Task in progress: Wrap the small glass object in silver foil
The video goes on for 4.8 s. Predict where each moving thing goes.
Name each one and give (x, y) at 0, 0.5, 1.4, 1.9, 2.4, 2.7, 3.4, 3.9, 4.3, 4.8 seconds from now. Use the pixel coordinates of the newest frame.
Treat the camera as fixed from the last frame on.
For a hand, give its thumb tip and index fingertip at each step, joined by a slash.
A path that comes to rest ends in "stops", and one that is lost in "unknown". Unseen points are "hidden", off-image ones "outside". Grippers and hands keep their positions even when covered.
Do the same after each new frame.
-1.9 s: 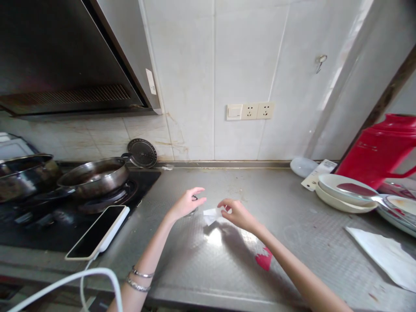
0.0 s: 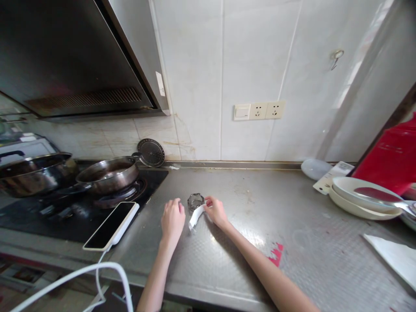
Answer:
small faceted glass dish: (196, 203) (196, 203) (196, 201) (196, 200) (196, 200) (195, 198) (197, 198) (206, 199) (222, 195) (250, 200)
folded silvery-white foil strip: (196, 217) (197, 212) (196, 208) (196, 207) (196, 208) (195, 207) (196, 207) (205, 208) (220, 204) (246, 209)
left hand: (180, 206)/(181, 201) (189, 215)/(191, 218) (191, 210)/(191, 194) (190, 210)/(194, 195) (190, 210)/(194, 196) (190, 209)/(193, 197) (191, 209)/(198, 195) (200, 210)/(206, 194) (215, 206)/(220, 190) (240, 211)/(246, 197)
right hand: (207, 206)/(203, 201) (208, 206)/(204, 207) (204, 205)/(198, 193) (203, 205)/(195, 193) (199, 214)/(196, 194) (202, 208)/(196, 197) (202, 209)/(196, 195) (211, 211)/(204, 194) (228, 208)/(219, 189) (255, 215)/(245, 195)

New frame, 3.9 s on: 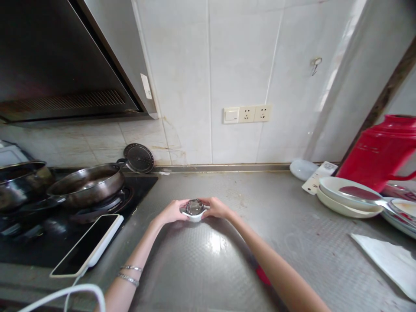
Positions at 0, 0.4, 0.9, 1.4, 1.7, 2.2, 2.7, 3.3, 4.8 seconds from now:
small faceted glass dish: (194, 209) (211, 204) (239, 208) (239, 212) (239, 212) (239, 214) stops
folded silvery-white foil strip: (195, 218) (210, 212) (237, 216) (237, 220) (236, 221) (237, 227) (238, 212) (238, 204) (248, 199)
left hand: (189, 220)/(196, 202) (205, 215)/(210, 197) (231, 218)/(237, 203) (230, 222)/(235, 206) (228, 222)/(234, 205) (227, 225)/(225, 198) (233, 209)/(233, 199) (237, 210)/(237, 208) (238, 228)/(229, 200)
right hand: (201, 220)/(193, 202) (218, 217)/(210, 195) (246, 222)/(236, 201) (246, 226)/(235, 206) (243, 225)/(234, 207) (251, 220)/(249, 216) (250, 208)/(251, 210) (246, 202)/(244, 202) (249, 201)/(251, 195)

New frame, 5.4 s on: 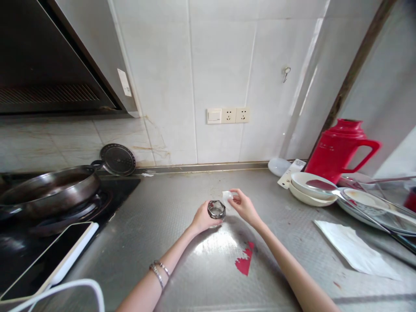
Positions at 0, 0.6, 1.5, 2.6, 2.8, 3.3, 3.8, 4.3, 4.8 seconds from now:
folded silvery-white foil strip: (228, 197) (214, 205) (211, 202) (211, 209) (209, 209) (210, 209) (212, 209) (205, 213) (209, 210)
right hand: (228, 199)/(228, 194) (227, 210)/(217, 205) (218, 218)/(209, 211) (212, 219)/(213, 218) (217, 222)/(212, 218) (230, 213)/(217, 215) (227, 222)/(217, 214) (215, 235)/(206, 229) (217, 209)/(211, 210)

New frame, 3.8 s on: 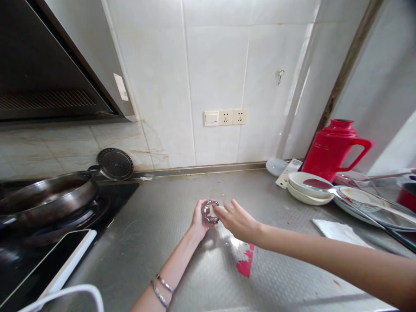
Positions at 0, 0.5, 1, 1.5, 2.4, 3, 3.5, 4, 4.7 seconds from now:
small faceted glass dish: (211, 212) (208, 213) (210, 214) (212, 219) (205, 205) (205, 208) (200, 200) stops
folded silvery-white foil strip: (212, 211) (205, 216) (209, 213) (212, 217) (205, 206) (204, 203) (202, 197) (201, 201) (203, 198)
left hand: (207, 201)/(214, 201) (202, 203)/(209, 202) (209, 201)/(218, 206) (211, 203)/(218, 216) (208, 193)/(212, 205) (204, 194)/(211, 206) (197, 188)/(203, 195) (195, 191)/(204, 191) (197, 192)/(204, 193)
right hand: (228, 224)/(217, 217) (216, 238)/(207, 233) (217, 212)/(211, 213) (224, 217)/(217, 220) (223, 206)/(209, 211) (215, 204)/(206, 209) (210, 207)/(213, 209) (210, 221)/(200, 212) (194, 230)/(194, 202)

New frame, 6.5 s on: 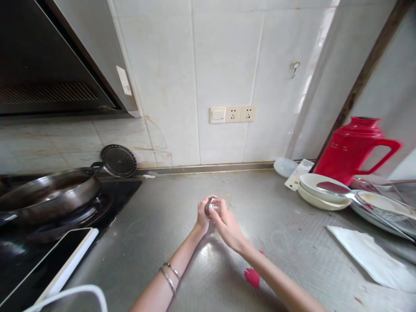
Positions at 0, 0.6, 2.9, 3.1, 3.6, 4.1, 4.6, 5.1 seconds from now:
folded silvery-white foil strip: (212, 206) (212, 207) (217, 207) (215, 208) (217, 203) (208, 201) (213, 203) (223, 194)
left hand: (208, 198)/(215, 199) (207, 193)/(216, 197) (215, 197)/(223, 206) (215, 198)/(224, 206) (208, 196)/(216, 202) (205, 195)/(214, 200) (206, 194)/(216, 198) (206, 199)/(217, 204)
right hand: (211, 209)/(209, 205) (215, 223)/(213, 219) (226, 227)/(222, 218) (227, 229)/(216, 215) (224, 231)/(216, 220) (209, 222)/(200, 206) (217, 199)/(218, 201) (230, 193)/(229, 194)

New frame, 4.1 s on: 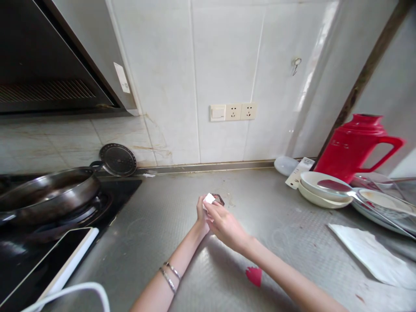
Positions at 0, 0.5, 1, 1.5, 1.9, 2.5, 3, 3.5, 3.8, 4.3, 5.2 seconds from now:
small faceted glass dish: (215, 204) (212, 204) (211, 210) (213, 213) (214, 213) (212, 206) (207, 207) (203, 206) (208, 208) (215, 215) (205, 206)
folded silvery-white foil strip: (209, 199) (214, 202) (225, 193) (212, 195) (214, 196) (203, 206) (206, 210) (210, 203) (215, 198) (213, 198) (207, 206)
left hand: (206, 194)/(215, 199) (207, 193)/(217, 197) (207, 197)/(218, 203) (208, 198)/(219, 205) (209, 198)/(221, 206) (205, 198)/(215, 205) (203, 199)/(211, 201) (199, 198)/(208, 198) (204, 198)/(214, 200) (212, 200)/(224, 207) (201, 197)/(210, 200)
right hand: (210, 221)/(201, 205) (218, 198)/(219, 199) (231, 191)/(230, 192) (222, 207)/(212, 198) (221, 209)/(210, 199) (211, 224)/(198, 213) (216, 225)/(203, 219) (220, 220)/(208, 213) (224, 212)/(213, 203) (223, 212)/(211, 203) (219, 223)/(206, 213)

